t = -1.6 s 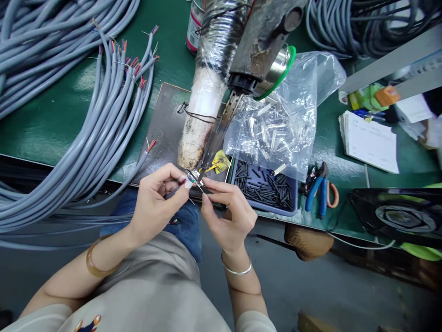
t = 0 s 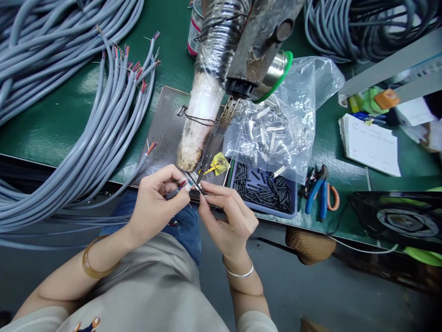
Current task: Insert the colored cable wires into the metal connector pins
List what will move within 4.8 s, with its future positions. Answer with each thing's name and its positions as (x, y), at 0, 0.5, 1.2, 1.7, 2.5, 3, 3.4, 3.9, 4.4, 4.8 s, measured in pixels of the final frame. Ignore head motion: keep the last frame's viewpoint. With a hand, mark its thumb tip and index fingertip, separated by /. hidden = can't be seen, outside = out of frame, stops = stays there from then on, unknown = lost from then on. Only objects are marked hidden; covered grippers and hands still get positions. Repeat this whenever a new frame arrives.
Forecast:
metal multi-pin connector: (194, 182) (194, 181) (195, 181) (193, 181) (193, 180) (195, 180) (194, 181) (188, 190) (190, 194) (191, 194)
gray cable with colored wires: (177, 188) (176, 188) (177, 189) (176, 192) (177, 188) (178, 188) (176, 192) (169, 203) (173, 204) (175, 206)
left hand: (191, 190)/(184, 192) (191, 190)/(183, 192) (191, 189)/(184, 192) (188, 188)/(187, 192) (190, 185)/(184, 190) (192, 184)/(186, 189) (191, 189)/(188, 192) (186, 202)/(180, 203) (189, 203)/(180, 202) (190, 208)/(183, 206)
right hand: (203, 195)/(200, 202) (201, 194)/(198, 198) (201, 195)/(201, 200) (202, 194)/(200, 202) (202, 192)/(200, 199) (201, 192)/(199, 196) (200, 196)/(197, 201) (200, 214)/(196, 216) (197, 209)/(193, 211) (201, 209)/(197, 215)

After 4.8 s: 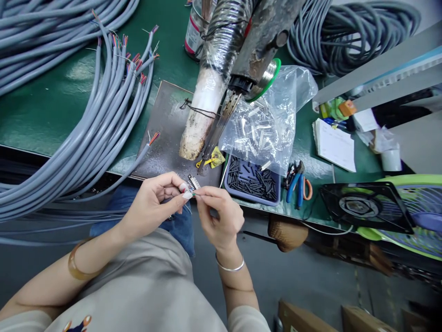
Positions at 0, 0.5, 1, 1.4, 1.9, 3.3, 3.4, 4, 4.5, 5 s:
metal multi-pin connector: (193, 183) (194, 177) (198, 170) (198, 170) (197, 173) (200, 172) (199, 172) (199, 174) (198, 170) (199, 176)
gray cable with colored wires: (178, 194) (178, 187) (181, 179) (181, 178) (181, 180) (183, 178) (182, 178) (181, 181) stops
left hand: (193, 195)/(185, 194) (191, 189)/(186, 188) (193, 179)/(191, 179) (192, 179)/(192, 180) (191, 180)/(190, 180) (195, 179)/(191, 179) (195, 179)/(190, 179) (193, 182)/(189, 182) (193, 179)/(193, 181) (193, 183)/(189, 181)
right hand: (202, 197)/(199, 201) (199, 193)/(199, 200) (202, 183)/(202, 190) (202, 181)/(202, 187) (202, 185)/(201, 192) (202, 184)/(203, 189) (202, 185)/(203, 190) (203, 185)/(204, 195) (202, 182)/(202, 190) (203, 185)/(204, 194)

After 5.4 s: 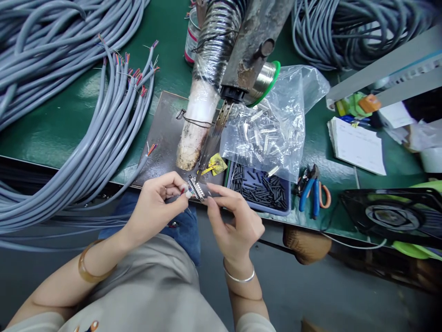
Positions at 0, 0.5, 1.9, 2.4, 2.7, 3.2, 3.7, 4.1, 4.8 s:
metal multi-pin connector: (197, 188) (195, 186) (202, 204) (193, 201) (193, 200) (193, 195) (192, 183) (194, 182) (197, 193)
gray cable with colored wires: (178, 196) (176, 193) (183, 215) (172, 208) (173, 207) (174, 202) (171, 193) (175, 191) (176, 199)
left hand: (190, 197)/(186, 196) (188, 194)/(184, 192) (191, 212)/(197, 213) (190, 213)/(182, 207) (191, 213)/(182, 207) (192, 207)/(181, 203) (188, 191)/(183, 193) (190, 189)/(185, 189) (191, 200)/(184, 197)
right hand: (213, 199)/(212, 204) (213, 206)/(211, 205) (205, 206)/(207, 216) (202, 213)/(202, 220) (203, 214)/(202, 222) (210, 209)/(209, 216) (198, 199)/(197, 208) (201, 196)/(201, 205) (209, 205)/(210, 210)

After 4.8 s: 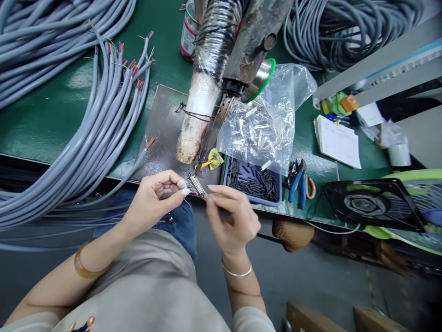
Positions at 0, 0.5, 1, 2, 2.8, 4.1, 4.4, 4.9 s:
metal multi-pin connector: (198, 185) (192, 174) (194, 173) (195, 171) (195, 187) (193, 197) (195, 196) (196, 193)
gray cable with colored wires: (177, 192) (172, 183) (175, 181) (176, 180) (173, 201) (169, 205) stops
left hand: (191, 192)/(184, 190) (188, 180)/(184, 181) (192, 178)/(186, 181) (192, 176)/(185, 181) (184, 207)/(194, 200) (188, 206)/(178, 206) (187, 212)/(181, 205) (188, 214)/(182, 207)
right hand: (209, 197)/(210, 202) (199, 190)/(198, 200) (199, 189)/(199, 194) (199, 186)/(197, 188) (205, 192)/(203, 197) (200, 196)/(196, 202) (189, 201)/(188, 207) (220, 204)/(218, 198)

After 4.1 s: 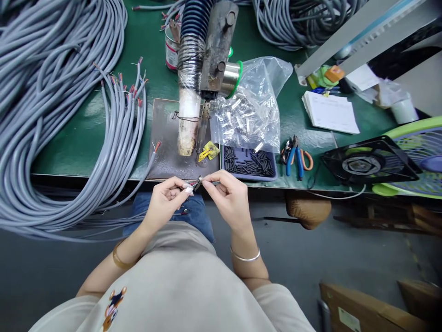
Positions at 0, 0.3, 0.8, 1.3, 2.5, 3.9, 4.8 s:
metal multi-pin connector: (198, 183) (200, 181) (200, 179) (193, 174) (195, 163) (194, 162) (195, 171)
gray cable with colored wires: (181, 192) (180, 194) (181, 193) (178, 183) (180, 174) (180, 173) (180, 187)
left hand: (195, 189)/(188, 192) (195, 195)/(190, 191) (196, 195)/(191, 192) (193, 178)/(183, 182) (194, 169)/(187, 172) (193, 169)/(186, 171) (194, 181)/(193, 178)
right hand: (203, 180)/(201, 185) (196, 186)/(196, 191) (219, 182)/(215, 177) (203, 182)/(199, 187) (203, 172)/(205, 178) (199, 170)/(198, 172) (203, 178)/(202, 182)

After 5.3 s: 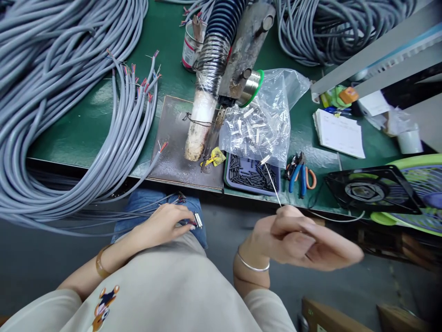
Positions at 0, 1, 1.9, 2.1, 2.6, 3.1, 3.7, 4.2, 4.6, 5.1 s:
gray cable with colored wires: (157, 157) (185, 193) (185, 194) (183, 191) (179, 190) (179, 190) (183, 192) stops
thin metal pick: (274, 185) (233, 171) (223, 169) (221, 168) hidden hidden (219, 166) (219, 167) stops
left hand: (194, 222)/(197, 225) (201, 193)/(196, 189) (199, 194)/(194, 197) (194, 191)/(192, 191) (189, 190)/(191, 190) (188, 189)/(191, 190) (196, 191)/(191, 192) (195, 193)/(189, 192) (195, 193)/(188, 192) (193, 194)/(193, 195)
right hand: (296, 224)/(297, 220) (221, 189)/(215, 193) (200, 186)/(198, 189) (205, 184)/(202, 189) (205, 188)/(202, 185) (202, 190)/(201, 193) (198, 188)/(196, 191) (195, 188)/(194, 192) (196, 188)/(194, 192) (197, 189)/(197, 194)

